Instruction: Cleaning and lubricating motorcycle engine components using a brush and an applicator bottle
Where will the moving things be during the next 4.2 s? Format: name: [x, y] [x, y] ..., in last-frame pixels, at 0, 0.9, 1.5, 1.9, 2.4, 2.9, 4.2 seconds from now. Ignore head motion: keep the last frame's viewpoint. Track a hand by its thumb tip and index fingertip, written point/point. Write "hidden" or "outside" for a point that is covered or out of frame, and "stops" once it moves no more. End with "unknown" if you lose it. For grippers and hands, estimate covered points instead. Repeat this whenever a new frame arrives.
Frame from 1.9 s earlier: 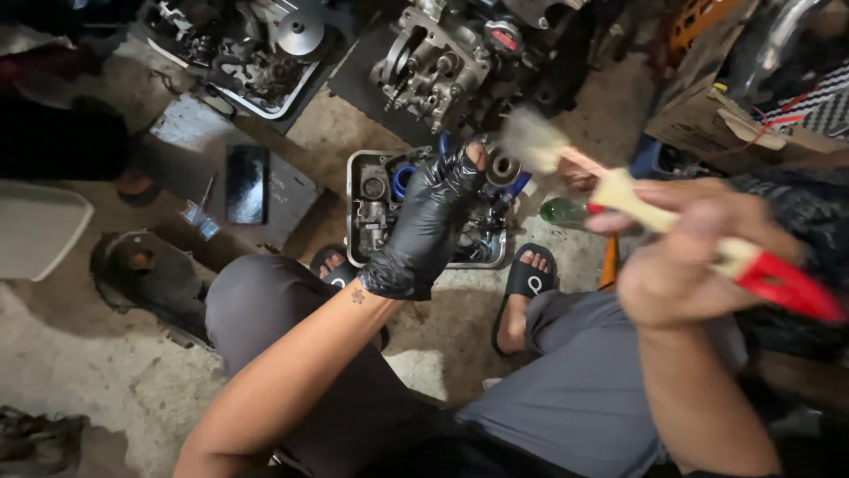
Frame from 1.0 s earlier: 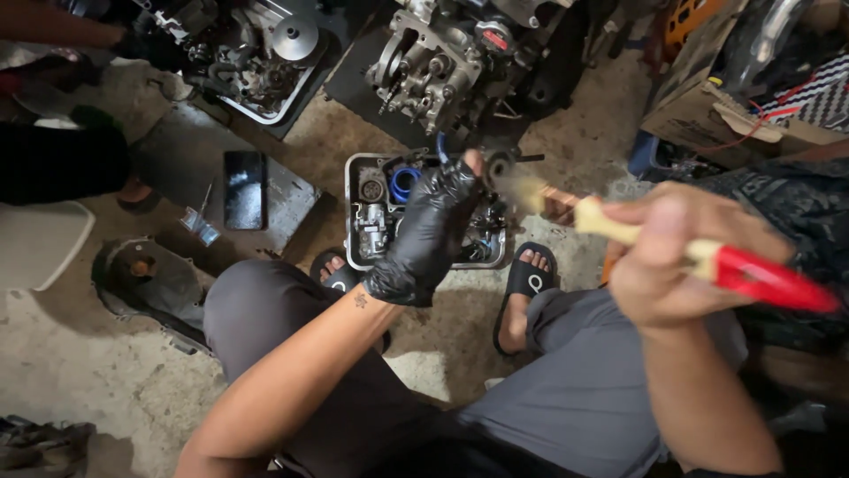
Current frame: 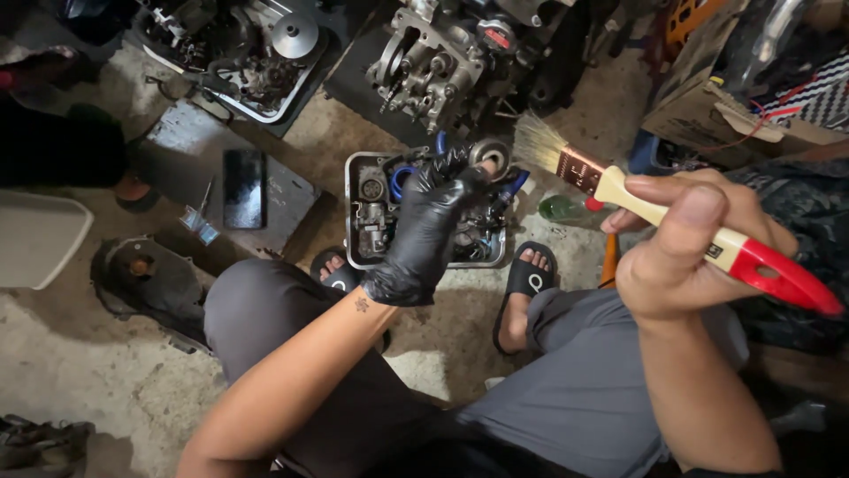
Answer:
paintbrush with cream and red handle: [659, 215] [657, 237] [644, 230] [627, 221] [590, 234] [630, 218] [572, 290]
round metal bearing: [490, 157] hidden hidden hidden [484, 151] [485, 149] [475, 146]
left hand: [484, 172]/[486, 148] [511, 204]/[482, 144] [485, 180]/[468, 151] [474, 174]/[466, 146] [472, 171]/[473, 138] [483, 155]/[492, 137] [467, 155]/[490, 139]
right hand: [703, 188]/[639, 187] [710, 215]/[671, 221] [682, 201]/[646, 220] [643, 175]/[623, 214] [604, 225]/[576, 213] [658, 206]/[624, 197] [569, 305]/[532, 283]

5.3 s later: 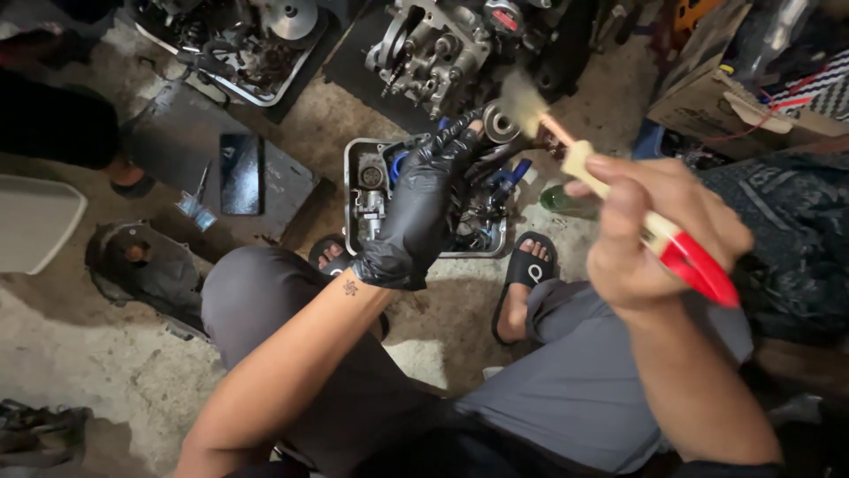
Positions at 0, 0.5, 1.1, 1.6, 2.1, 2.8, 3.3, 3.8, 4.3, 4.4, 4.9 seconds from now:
paintbrush with cream and red handle: [613, 193] [618, 192] [646, 210] [579, 225] [587, 234] [555, 234] [545, 236] [564, 228] [663, 250] [720, 226] [787, 246]
round metal bearing: [500, 123] [496, 124] [427, 159] [446, 163] [449, 175] [446, 182] [456, 182] [462, 185] hidden hidden hidden
left hand: [472, 126]/[483, 104] [468, 125]/[482, 106] [408, 114]/[448, 127] [445, 151]/[475, 120] [476, 183]/[458, 119] [435, 136]/[495, 116] [451, 131]/[509, 117] [470, 167]/[501, 139] [467, 174]/[510, 168] [457, 188]/[495, 184] [433, 192]/[451, 199]
right hand: [625, 191]/[601, 168] [629, 161]/[597, 164] [670, 164]/[605, 186] [591, 197]/[550, 195] [595, 201]/[559, 213] [543, 196]/[518, 215] [529, 211]/[511, 219] [551, 209]/[537, 207] [660, 209]/[651, 241] [763, 183]/[729, 205] outside/[775, 229]

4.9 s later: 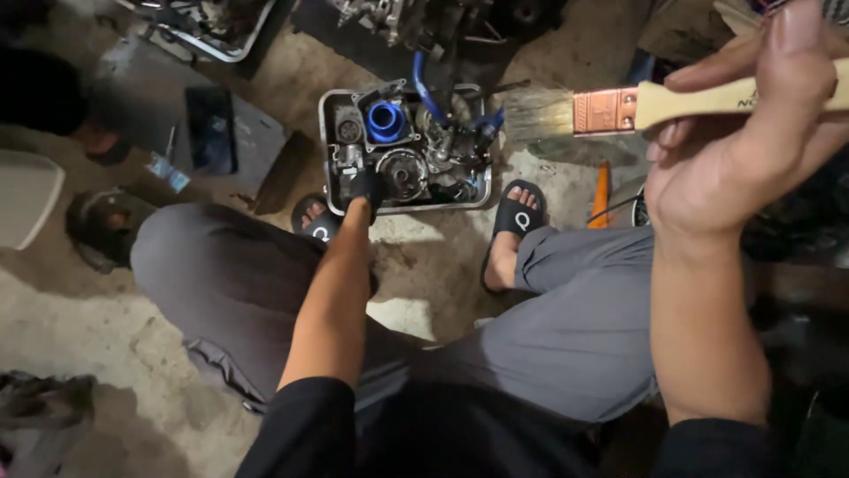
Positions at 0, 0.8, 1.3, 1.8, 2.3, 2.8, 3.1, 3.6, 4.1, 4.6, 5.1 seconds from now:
paintbrush with cream and red handle: [723, 100] [711, 76] [714, 90] [709, 93] [681, 99] [677, 100] [662, 90] [617, 42] [693, 37] [598, 101] [664, 112]
small metal bolt: hidden hidden hidden hidden hidden hidden hidden hidden [507, 81] [502, 61] [495, 35]
left hand: [396, 127]/[418, 136] [341, 167]/[335, 164] [387, 174]/[383, 179] [398, 174]/[391, 188] [416, 185]/[416, 182] [409, 177]/[392, 162] [367, 137]/[355, 142] [371, 32]/[368, 12] [483, 32]/[497, 47] [490, 45]/[488, 30] [476, 48]/[488, 19]
right hand: [786, 26]/[714, 85] [770, 40]/[697, 63] [784, 45]/[701, 78] [785, 43]/[694, 81] [757, 34]/[668, 98] [754, 30]/[673, 93] [723, 24]/[702, 47] outside/[583, 27] outside/[678, 5] [605, 61]/[576, 73] [717, 46]/[628, 100]

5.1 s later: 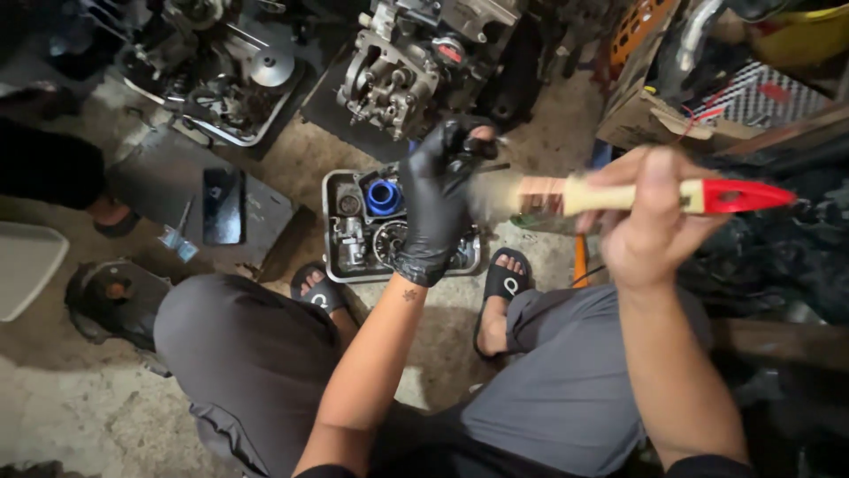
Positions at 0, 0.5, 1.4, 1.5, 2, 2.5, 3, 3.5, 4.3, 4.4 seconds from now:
paintbrush with cream and red handle: [626, 198] [588, 166] [545, 180] [537, 187] [558, 176] [576, 173] [581, 170] [581, 174] [581, 184] [592, 199]
small metal bolt: [496, 139] [476, 138] [442, 135] [438, 135] [445, 133] [445, 136] [445, 140] [445, 143] [452, 150] [453, 151]
left hand: [481, 148]/[491, 130] [442, 159]/[463, 131] [436, 147]/[434, 136] [427, 140]/[433, 133] [449, 152]/[437, 125] [434, 154]/[420, 124] [441, 155]/[432, 121] [453, 164]/[443, 122] [447, 171]/[452, 137] [456, 166]/[457, 137]
right hand: [655, 157]/[599, 189] [612, 129]/[566, 144] [566, 153]/[544, 162] [549, 165]/[532, 168] [573, 145]/[548, 156] [616, 152]/[570, 168] [612, 146]/[577, 162] [611, 160]/[567, 163] [607, 156]/[562, 165] [602, 155]/[561, 182]

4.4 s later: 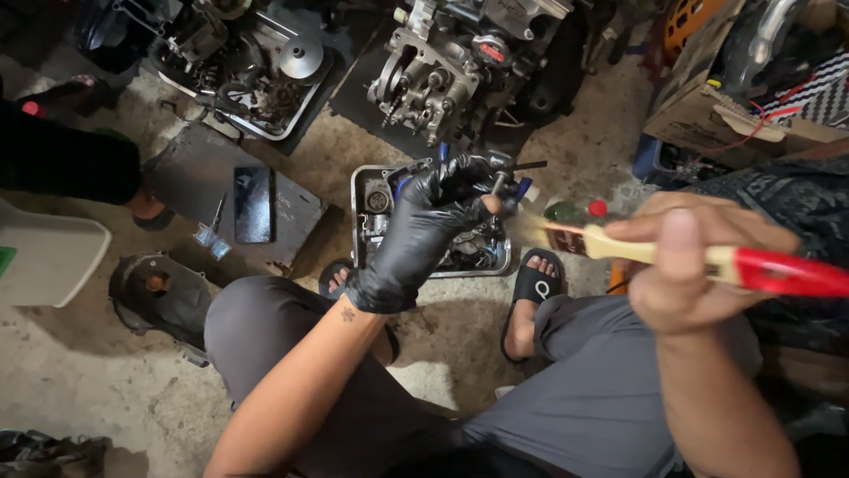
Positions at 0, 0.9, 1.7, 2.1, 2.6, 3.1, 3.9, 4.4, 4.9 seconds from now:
paintbrush with cream and red handle: [663, 255] [664, 218] [645, 215] [634, 238] [656, 266] [675, 245] [680, 248] [666, 237] [666, 214]
small metal bolt: [499, 183] [503, 195] [505, 195] [505, 198] [505, 202] [509, 215] [509, 203] [500, 189] [492, 176]
left hand: [503, 203]/[503, 166] [499, 210]/[490, 173] [501, 201]/[495, 169] [486, 197]/[495, 169] [492, 206]/[507, 177] [499, 217]/[504, 190] [510, 227]/[517, 186] [499, 205]/[488, 164] [495, 191]/[496, 177]
right hand: [681, 210]/[624, 227] [680, 174]/[630, 197] [661, 175]/[613, 179] [645, 204]/[607, 213] [674, 222]/[614, 241] [723, 220]/[644, 222] [724, 216]/[667, 235] [704, 224]/[643, 223] [686, 180]/[638, 182]

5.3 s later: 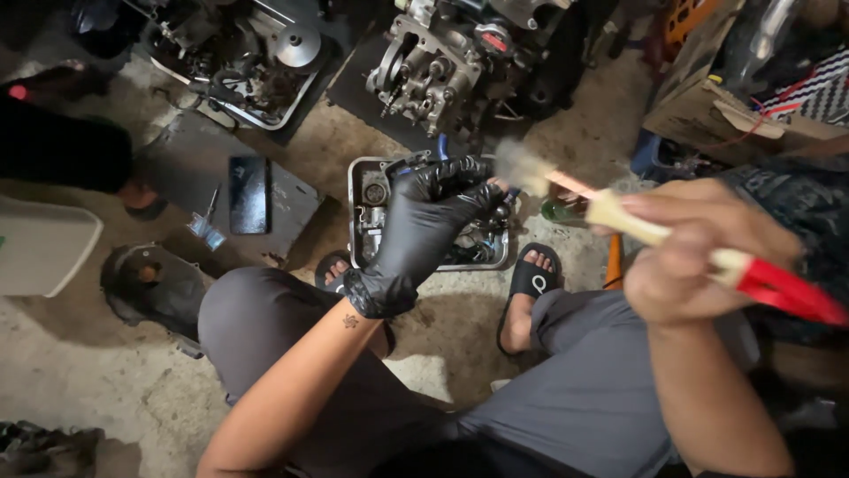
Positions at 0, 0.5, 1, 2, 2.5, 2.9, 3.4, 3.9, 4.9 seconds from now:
paintbrush with cream and red handle: [657, 235] [703, 223] [709, 221] [705, 189] [675, 191] [677, 193] [677, 202] stops
left hand: [502, 189]/[502, 172] [495, 200]/[487, 168] [484, 198]/[485, 168] [411, 233]/[405, 248] [434, 228]/[430, 237] [414, 218]/[418, 234] [432, 248]/[424, 253] [429, 255]/[429, 256] [413, 222]/[413, 223]
right hand: [695, 235]/[643, 206] [779, 198]/[706, 216] [775, 172]/[699, 219] [744, 142]/[683, 171] [707, 144]/[656, 175] [713, 148]/[668, 170] [719, 156]/[658, 186] [723, 162]/[668, 190] [719, 164]/[655, 191]

